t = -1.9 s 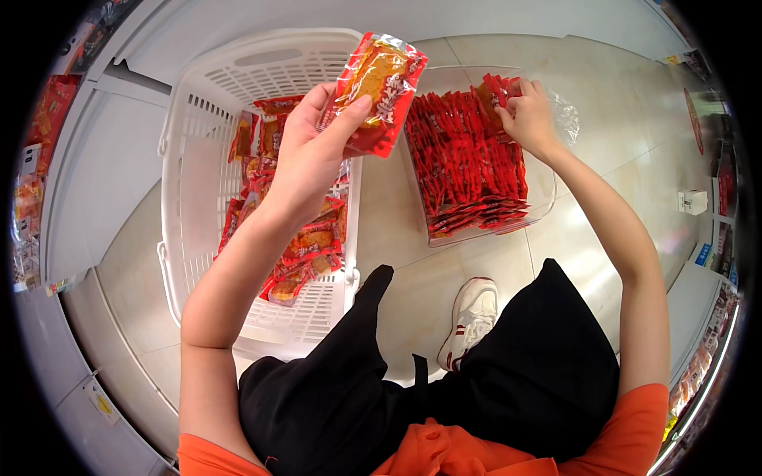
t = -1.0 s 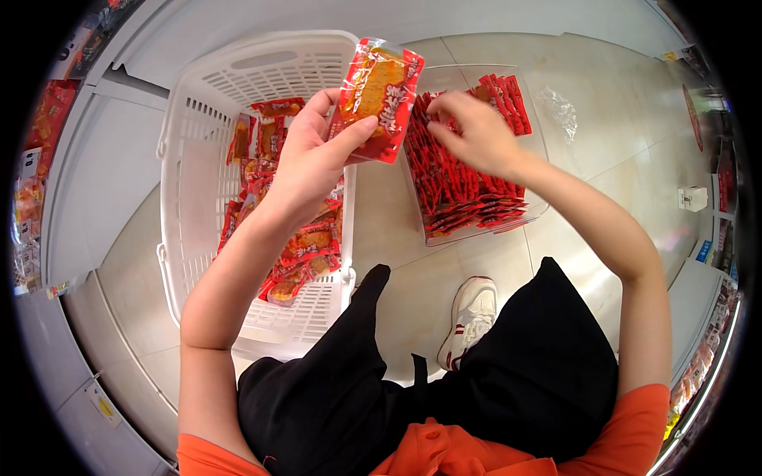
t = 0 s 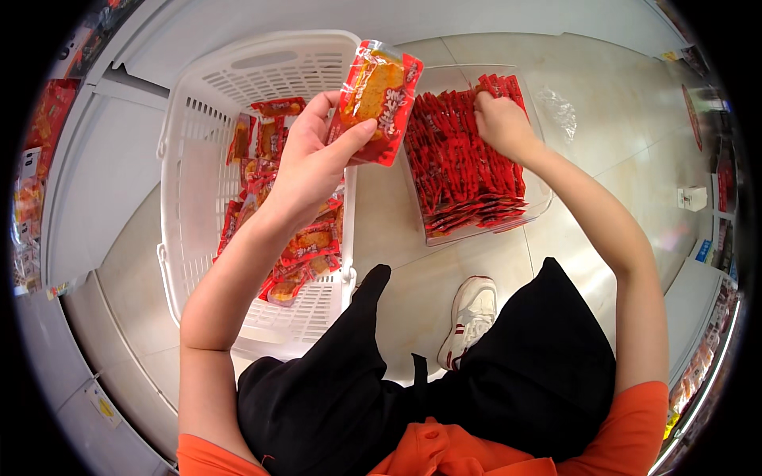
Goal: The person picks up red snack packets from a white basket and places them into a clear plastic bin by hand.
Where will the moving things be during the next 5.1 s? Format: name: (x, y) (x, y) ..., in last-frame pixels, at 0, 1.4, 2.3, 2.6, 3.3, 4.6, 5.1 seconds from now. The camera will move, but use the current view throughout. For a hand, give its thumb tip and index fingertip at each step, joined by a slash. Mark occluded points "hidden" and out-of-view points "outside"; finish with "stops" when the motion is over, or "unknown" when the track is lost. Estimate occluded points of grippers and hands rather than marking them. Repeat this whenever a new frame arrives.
red snack packet: (376, 101) (384, 102) (435, 99) (529, 98) (489, 104) hidden hidden
red snack packet: hidden hidden hidden (466, 109) (465, 134) (469, 109) (466, 113)
left hand: (371, 118)/(369, 103) (379, 117)/(376, 103) (418, 130)/(415, 100) (462, 116)/(444, 95) (479, 132)/(463, 106) (463, 124)/(465, 95) (456, 136)/(454, 102)
right hand: (484, 113)/(485, 108) (490, 113)/(500, 90) (454, 100)/(448, 100) (537, 93)/(535, 92) (489, 116)/(497, 118) (495, 127)/(495, 117) (503, 137)/(503, 111)

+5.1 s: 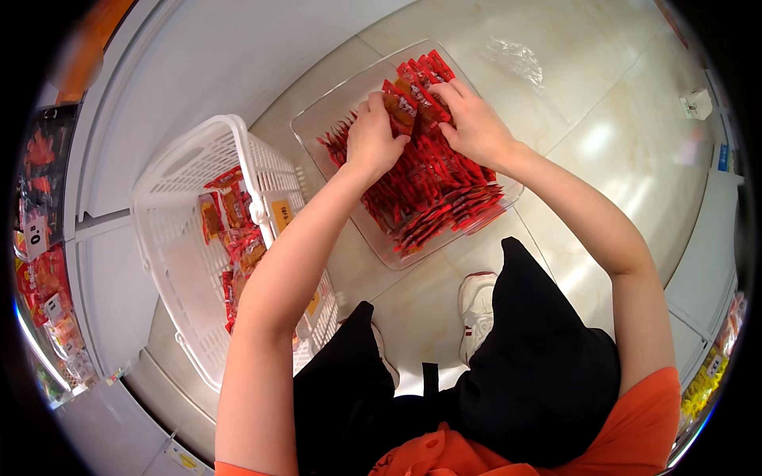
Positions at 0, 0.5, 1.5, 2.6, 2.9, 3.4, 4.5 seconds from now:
white plastic basket: (221, 252) (221, 252) (221, 252) (221, 252) (221, 252) (228, 270) (246, 271)
red snack packet: (400, 107) (398, 110) (395, 115) (394, 110) (416, 99) stops
left hand: (399, 135)/(383, 101) (410, 128)/(394, 99) (393, 121)/(380, 112) (347, 109)/(337, 95) (224, 190)/(205, 171) (276, 228)/(266, 215) (273, 254)/(255, 228)
right hand: (447, 120)/(435, 91) (418, 110)/(417, 96) (424, 110)/(430, 107) (419, 106)/(427, 108) (435, 101)/(444, 102) (426, 101)/(439, 108) (434, 100)/(459, 105)

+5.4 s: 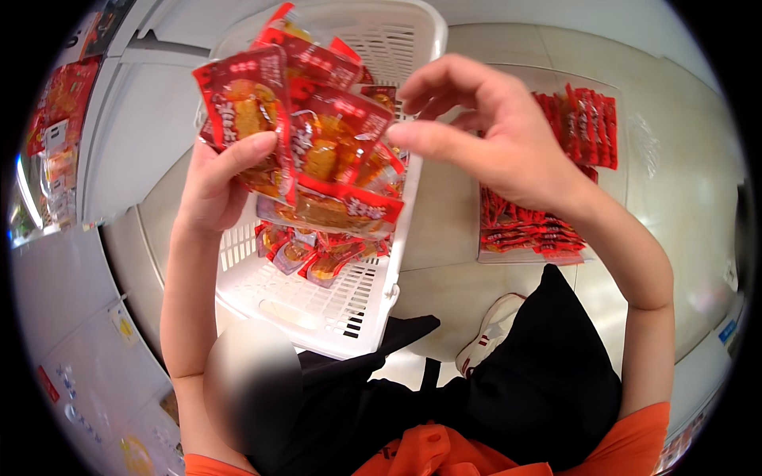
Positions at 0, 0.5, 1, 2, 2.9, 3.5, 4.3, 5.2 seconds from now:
bunch of red snack packets: (292, 131) (284, 154) (297, 213) (475, 78) (473, 71) (427, 76) (425, 77) (411, 76)
red snack packet: (337, 140) (395, 121) (382, 104) (567, 132) (563, 118) (566, 120) hidden hidden
red snack packet: hidden hidden (331, 213) (527, 129) (535, 129) (498, 117) (521, 129) (572, 127)
red snack packet: hidden hidden hidden (491, 44) (509, 40) (451, 50) (485, 58) (469, 64)
red snack packet: (248, 117) (250, 161) (264, 224) (437, 70) (437, 67) (394, 77) (403, 75) (385, 83)
left hand: (265, 135)/(273, 99) (266, 171)/(268, 142) (278, 218)/(281, 211) (464, 94)/(453, 70) (478, 94)/(469, 78) (420, 85)/(428, 73) (435, 81)/(436, 71) (406, 93)/(418, 79)
right hand: (404, 140)/(415, 112) (434, 105)/(424, 81) (413, 107)/(389, 90) (566, 155)/(579, 160) (573, 117)/(581, 120) (570, 117)/(582, 103) (526, 127)/(524, 111) (585, 93)/(579, 78)

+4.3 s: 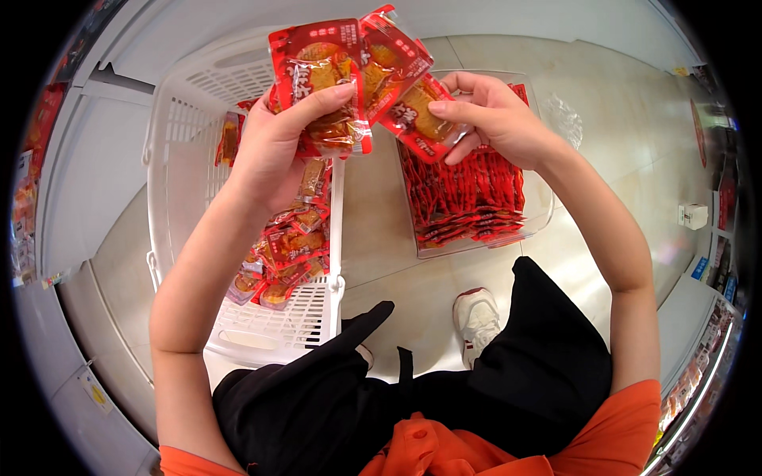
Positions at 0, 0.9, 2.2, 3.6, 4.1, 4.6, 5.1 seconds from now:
bunch of red snack packets: (339, 86) (328, 87) (330, 128) (319, 109) (328, 125) (341, 129) (334, 119)
red snack packet: (426, 117) (484, 118) hidden hidden hidden hidden hidden
red snack packet: (387, 62) (375, 70) (411, 119) (474, 108) hidden hidden hidden
red snack packet: hidden hidden (392, 78) (374, 78) (398, 102) (408, 153) (405, 42)
red snack packet: (321, 87) (307, 96) (328, 131) (310, 111) (328, 125) (341, 129) (334, 119)
left hand: (347, 86)/(348, 81) (324, 100)/(334, 90) (350, 132)/(355, 119) (332, 111)/(333, 106) (356, 133)/(354, 115) (360, 134)/(357, 114) (354, 119)/(357, 111)
right hand: (431, 114)/(430, 105) (491, 85)/(484, 74) (445, 86)/(457, 87) (469, 99)/(488, 109) (413, 118)/(419, 106) (423, 169)/(426, 161) (456, 28)/(446, 32)

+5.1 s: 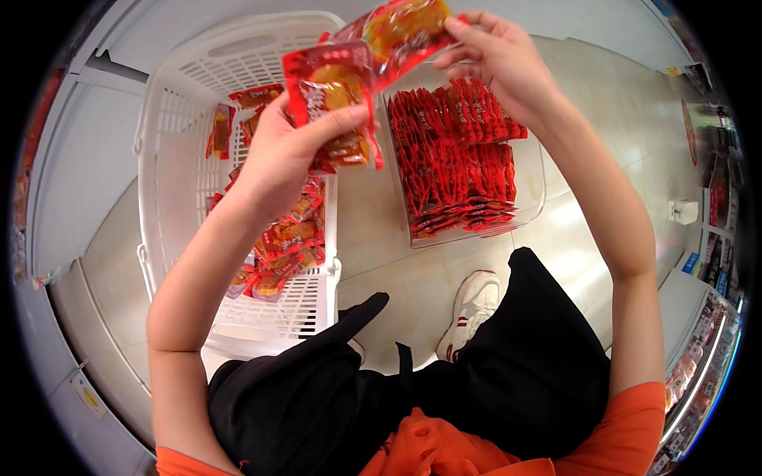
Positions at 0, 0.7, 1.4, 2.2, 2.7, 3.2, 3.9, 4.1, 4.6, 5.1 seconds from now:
bunch of red snack packets: (332, 105) (312, 95) (329, 96) (316, 93) hidden hidden hidden hidden hidden hidden
red snack packet: (402, 33) (456, 103) hidden hidden hidden hidden hidden hidden hidden hidden
red snack packet: (332, 105) (311, 93) (339, 93) (375, 43) (455, 109) (458, 106) hidden hidden hidden hidden
red snack packet: hidden hidden hidden (314, 91) (355, 69) (377, 89) (373, 72) (417, 34) (446, 104) (445, 105)
left hand: (353, 104)/(354, 98) (330, 88)/(333, 88) (334, 83)/(340, 78) (333, 92)/(346, 78) (345, 91)/(344, 77) (350, 99)/(351, 95) (336, 87)/(347, 80) (273, 70)/(285, 60) (262, 171)/(246, 156) (288, 196)/(256, 163)
right hand: (453, 20)/(442, 25) (449, 83)/(452, 73) (368, 114)/(387, 103) (429, 41)/(420, 40) (452, 84)/(456, 82) (453, 84)/(463, 73) (403, 67)/(397, 79) (438, 34)/(442, 52) (460, 92)/(468, 92) (452, 93)/(464, 93)

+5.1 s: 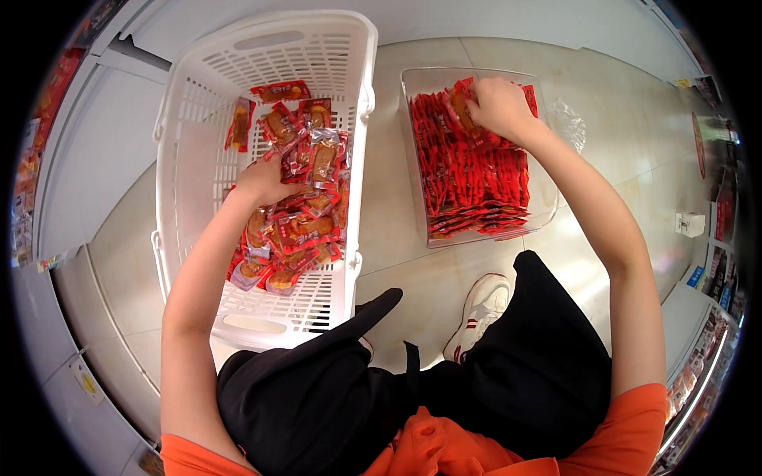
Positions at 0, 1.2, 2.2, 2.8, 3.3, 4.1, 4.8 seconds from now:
bunch of red snack packets: hidden (310, 176) (303, 83) (305, 108) (339, 126) (348, 123) (358, 126)
red snack packet: hidden hidden (355, 129) (433, 132) (432, 118) (460, 107) hidden
red snack packet: hidden hidden hidden (302, 108) (344, 123) (340, 122) (355, 127)
left hand: (306, 191)/(275, 158) (313, 246)/(332, 177) (312, 61)/(326, 65) (320, 89)/(331, 91) (376, 113)/(380, 104) (329, 88)/(364, 98) (355, 96)/(374, 100)
right hand: (471, 99)/(483, 99) (462, 96)/(483, 98) (375, 137)/(389, 130) (467, 97)/(455, 96) (464, 76)/(434, 63) (466, 94)/(469, 72) (445, 76)/(448, 84)

